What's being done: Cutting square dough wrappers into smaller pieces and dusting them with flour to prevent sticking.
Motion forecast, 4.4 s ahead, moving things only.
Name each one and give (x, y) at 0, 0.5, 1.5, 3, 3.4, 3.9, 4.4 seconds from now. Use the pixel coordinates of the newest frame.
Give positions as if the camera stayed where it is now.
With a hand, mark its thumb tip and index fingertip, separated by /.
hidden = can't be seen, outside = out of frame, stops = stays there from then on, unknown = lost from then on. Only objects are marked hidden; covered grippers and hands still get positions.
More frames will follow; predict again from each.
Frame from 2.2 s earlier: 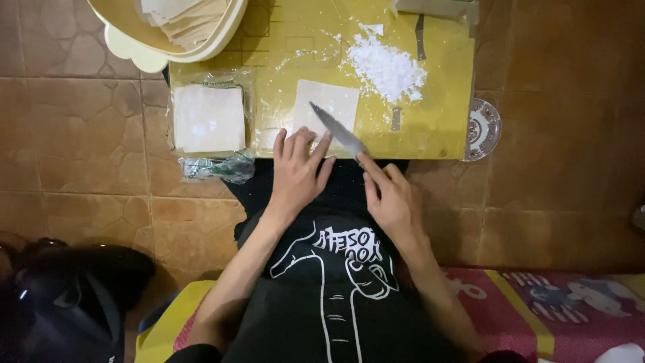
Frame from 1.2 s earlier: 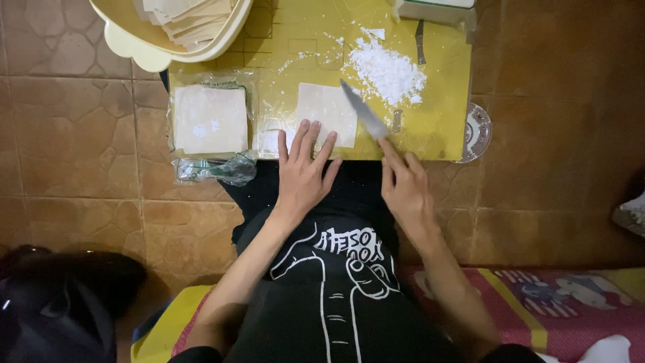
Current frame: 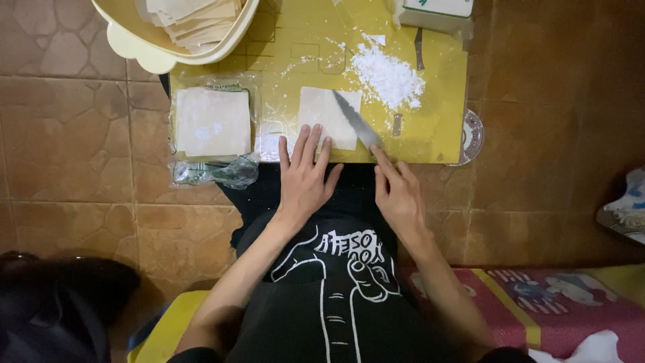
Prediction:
kitchen knife with wooden handle: (369, 137) (370, 140) (379, 133) (375, 133) (352, 138) (378, 126) (383, 115)
left hand: (344, 164)/(331, 139) (343, 164)/(331, 139) (343, 168)/(332, 140) (333, 167)/(329, 136) (334, 168)/(328, 137) (331, 165)/(328, 135) (323, 163)/(325, 146)
right hand: (378, 169)/(371, 146) (381, 172)/(373, 150) (388, 168)/(380, 145) (384, 168)/(377, 147) (367, 168)/(355, 148) (388, 158)/(382, 137) (391, 152)/(387, 126)

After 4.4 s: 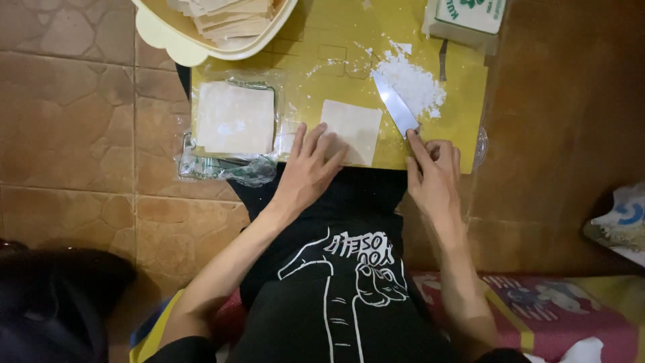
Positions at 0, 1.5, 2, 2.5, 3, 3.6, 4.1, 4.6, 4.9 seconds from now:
square dough wrapper: (349, 132) (327, 105) outside outside outside outside outside outside outside
left hand: (341, 165)/(345, 148) (302, 100)/(290, 55) outside (205, 5)/outside (210, 8)/outside outside outside outside outside
right hand: (410, 158)/(409, 133) (335, 107)/(351, 42) outside outside outside outside outside outside outside

